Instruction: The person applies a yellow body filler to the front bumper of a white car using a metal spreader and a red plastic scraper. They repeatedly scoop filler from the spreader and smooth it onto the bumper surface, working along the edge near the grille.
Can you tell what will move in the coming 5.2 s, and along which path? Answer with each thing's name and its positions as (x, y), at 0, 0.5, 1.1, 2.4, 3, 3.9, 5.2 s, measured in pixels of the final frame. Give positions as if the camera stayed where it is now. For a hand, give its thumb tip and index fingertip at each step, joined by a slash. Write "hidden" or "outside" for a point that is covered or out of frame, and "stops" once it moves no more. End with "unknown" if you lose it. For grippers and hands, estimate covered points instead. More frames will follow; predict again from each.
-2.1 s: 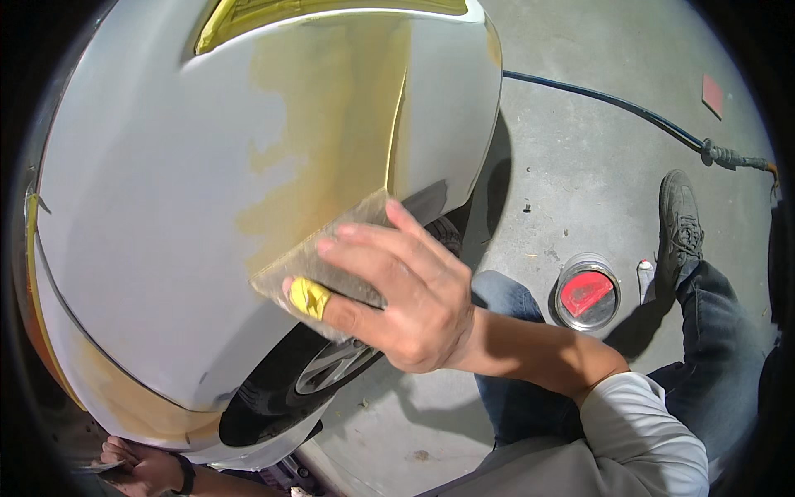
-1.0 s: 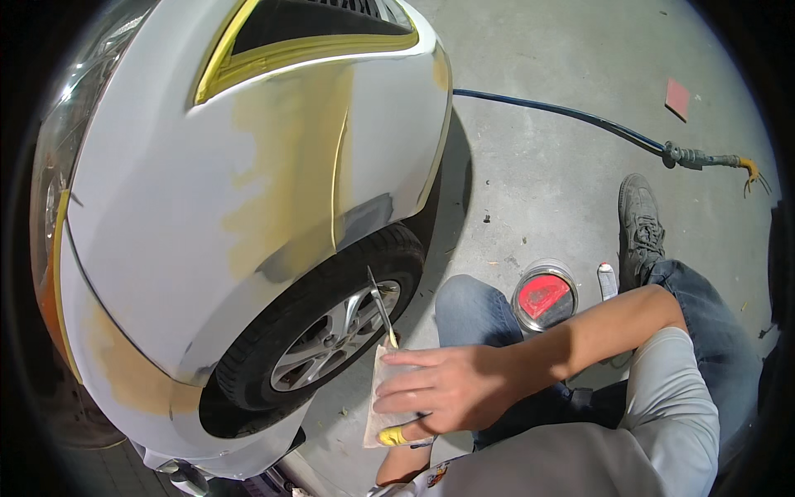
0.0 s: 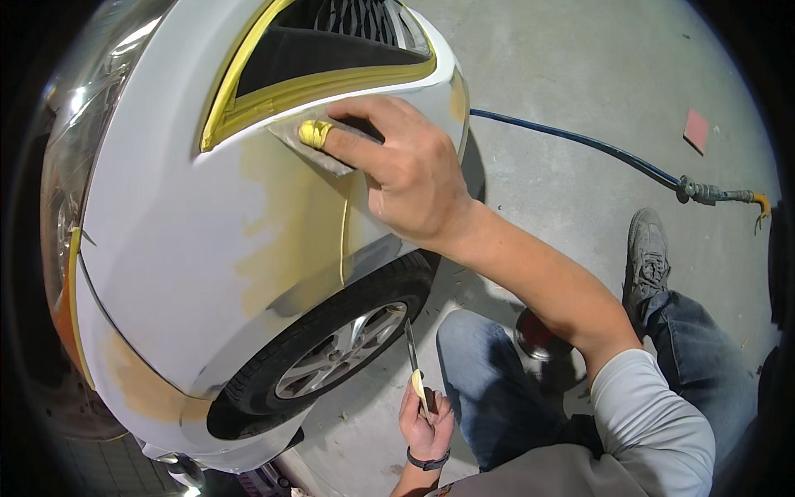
translucent beige plastic scraper: (318, 140) (315, 183) (333, 312) (343, 116) (331, 307) (404, 353) (383, 276)
rectangular metal spreader: (416, 365) (423, 370) (403, 395) (391, 374) (385, 391) (357, 357) hidden
left hand: (411, 388)/(420, 378) (416, 386)/(427, 377) (397, 396)/(403, 393) (395, 396)/(399, 377) (385, 407)/(391, 390) (348, 395)/(344, 370) (263, 388)/(259, 386)
right hand: (363, 151)/(320, 134) (355, 192)/(316, 176) (334, 337)/(327, 328) (393, 143)/(346, 120) (331, 329)/(308, 319) (426, 375)/(411, 368) (397, 288)/(372, 278)

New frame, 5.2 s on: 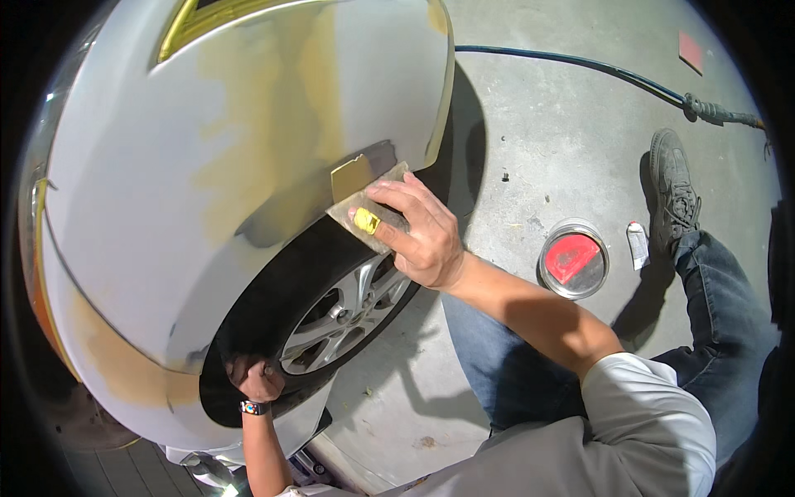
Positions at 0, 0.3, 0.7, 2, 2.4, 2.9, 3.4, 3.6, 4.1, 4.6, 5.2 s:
translucent beige plastic scraper: (373, 207) (371, 176) (380, 183) (369, 182) (379, 236) (414, 362) (449, 245) (440, 167) (403, 171) (403, 141) (528, 279)
rectangular metal spreader: hidden hidden hidden hidden hidden (411, 300) (382, 327) (399, 326) (413, 335) (421, 322) (388, 270)
left hand: (265, 363)/(262, 361) (263, 368)/(260, 366) (263, 372)/(259, 370) (262, 375)/(258, 369) (261, 371)/(256, 367) (407, 353)/(416, 334) (392, 349)/(396, 333) (399, 347)/(405, 331) (418, 353)/(421, 336) (421, 340)/(431, 326) (380, 296)/(390, 286)
right hand: (391, 221)/(359, 211) (392, 199)/(363, 187) (390, 206)/(374, 193) (385, 207)/(358, 189) (405, 248)/(382, 235) (449, 386)/(420, 388) (465, 277)/(442, 266) (443, 185)/(437, 163) (406, 183)/(399, 163) (424, 163)/(412, 138) (516, 256)/(503, 178)

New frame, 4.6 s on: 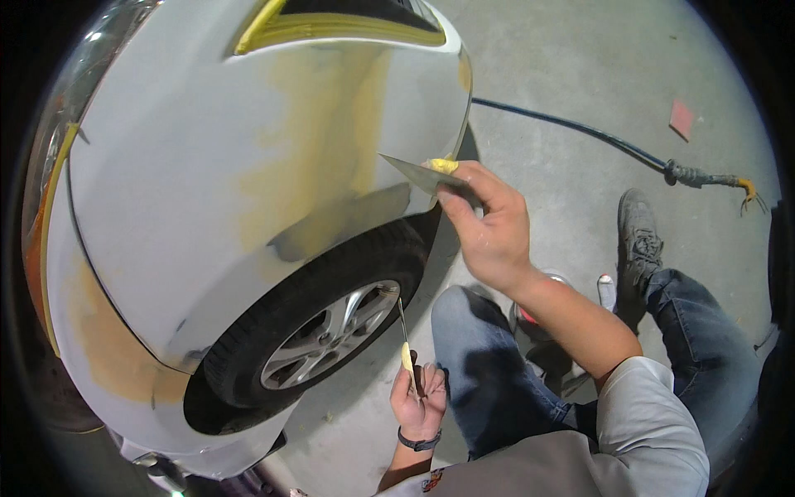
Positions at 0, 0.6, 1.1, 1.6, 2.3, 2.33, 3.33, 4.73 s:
translucent beige plastic scraper: (429, 178) (530, 297) (492, 333) (452, 402) (450, 391) (449, 390) (238, 152) (615, 274)
rectangular metal spreader: (407, 348) (411, 284) (440, 306) (463, 330) (384, 393) (392, 400) (385, 397) (557, 334)
left hand: (406, 365)/(416, 353) (395, 309)/(409, 299) (408, 326)/(432, 290) (439, 370)/(455, 334) (372, 408)/(379, 375) (368, 413)/(374, 380) (370, 411)/(382, 405) (506, 353)/(533, 305)
right hand: (444, 199)/(437, 176) (525, 275)/(518, 217) (507, 338)/(503, 297) (489, 439)/(450, 439) (436, 399)/(429, 319) (438, 401)/(431, 316) (275, 175)/(237, 192) (626, 275)/(635, 218)

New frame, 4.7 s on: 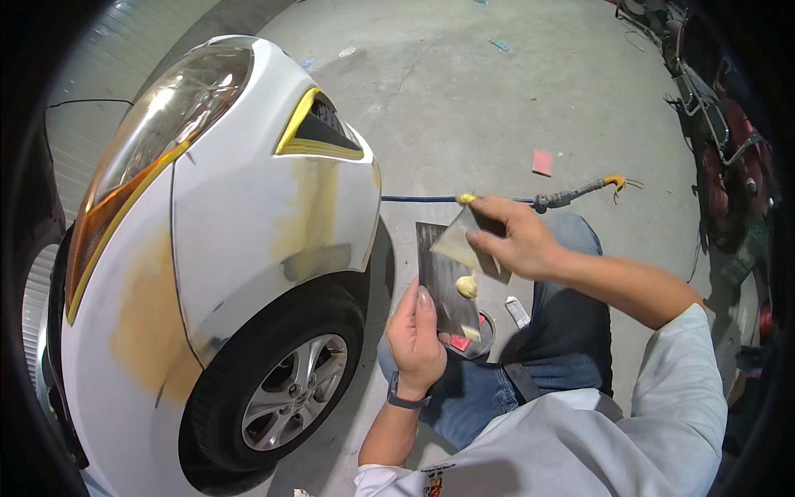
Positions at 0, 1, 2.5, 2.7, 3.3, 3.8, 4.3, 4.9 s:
translucent beige plastic scraper: (470, 242) (445, 175) (361, 203) (349, 210) (361, 203) (314, 215) (439, 183) (495, 132)
rectangular metal spreader: (448, 281) (428, 207) (357, 318) (357, 314) (355, 329) (357, 327) (393, 241) (448, 109)
left hand: (423, 295)/(431, 274) (434, 219)/(423, 203) (375, 327)/(356, 306) (370, 323)/(361, 304) (370, 339)/(359, 318) (376, 334)/(360, 314) (411, 258)/(412, 250) (436, 103)/(435, 114)
right hand: (473, 238)/(470, 213) (451, 169)/(439, 167) (369, 188)/(359, 194) (357, 191)/(347, 198) (370, 187)/(360, 195) (321, 202)/(320, 213) (462, 196)/(448, 190) (493, 120)/(485, 127)

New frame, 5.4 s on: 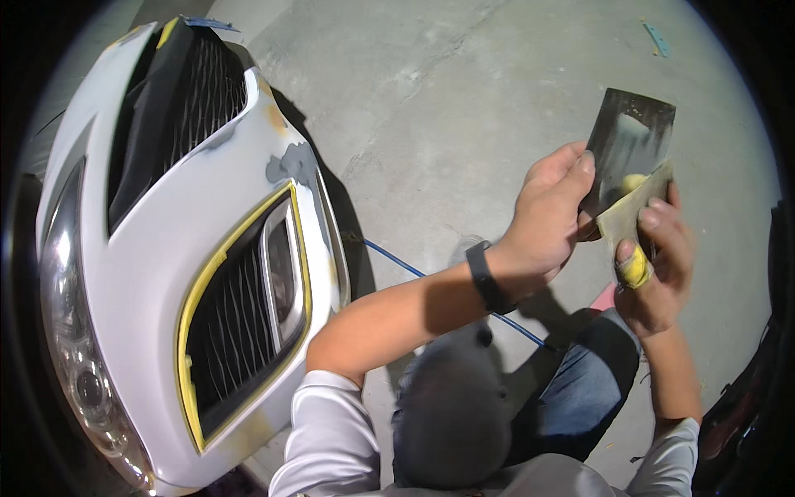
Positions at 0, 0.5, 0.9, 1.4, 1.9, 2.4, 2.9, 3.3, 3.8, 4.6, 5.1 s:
translucent beige plastic scraper: (636, 217) (620, 71) (549, 36) (517, 95) (547, 125) (557, 137) (550, 146) (548, 148) (550, 157) (571, 159) (573, 160)
rectangular metal spreader: (627, 155) (508, 22) (464, 33) (465, 132) (491, 152) (502, 163) (493, 175) (490, 174) (489, 179) (511, 177) (514, 172)
left hand: (589, 155)/(612, 147) (477, 41)/(495, 33) (435, 44)/(457, 42) (271, 196)/(232, 153) (311, 199)/(284, 156) (332, 213)/(310, 174) (322, 218)/(290, 172) (298, 237)/(283, 183) (307, 231)/(293, 174) (352, 210)/(327, 173) (293, 129)/(272, 98)
right hand: (607, 260)/(608, 244) (643, 74)/(628, 68) (527, 10)/(524, 23) (476, 95)/(492, 107) (502, 120)/(521, 136) (509, 128)/(530, 143) (503, 139)/(526, 154) (501, 138)/(521, 154) (502, 142)/(521, 161) (527, 140)/(542, 158) (529, 142)/(543, 158)

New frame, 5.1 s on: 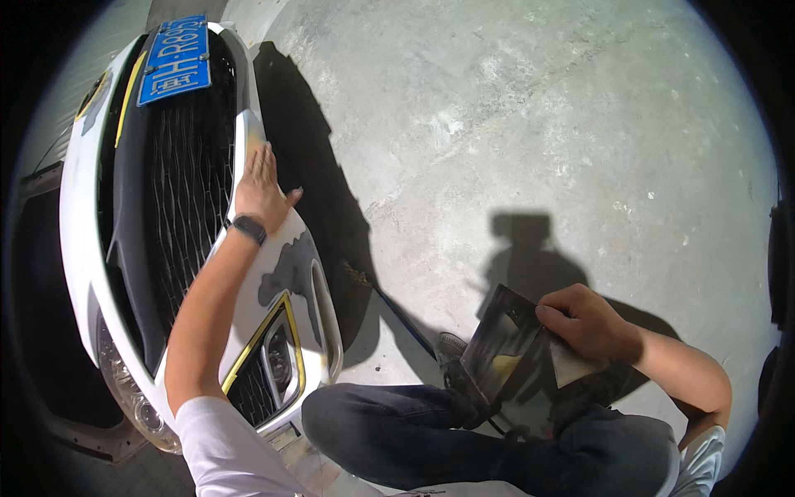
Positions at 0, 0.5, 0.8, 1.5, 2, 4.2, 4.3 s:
translucent beige plastic scraper: (575, 357) (492, 220) (410, 130) (270, 181) (295, 133) (318, 252) (315, 330)
rectangular metal spreader: (503, 348) (393, 260) (367, 204) (388, 240) (382, 238) (312, 292) (296, 352)
left hand: (297, 191)/(270, 150) (358, 277)/(389, 298) (354, 218)/(366, 217) (374, 259)/(391, 252) (373, 253)/(377, 263) (320, 325)/(301, 292) (297, 379)/(283, 347)
right hand: (539, 315)/(550, 330) (416, 184)/(430, 221) (395, 97)/(412, 114) (283, 188)/(274, 173) (302, 131)/(306, 124) (315, 250)/(313, 244) (290, 312)/(298, 300)

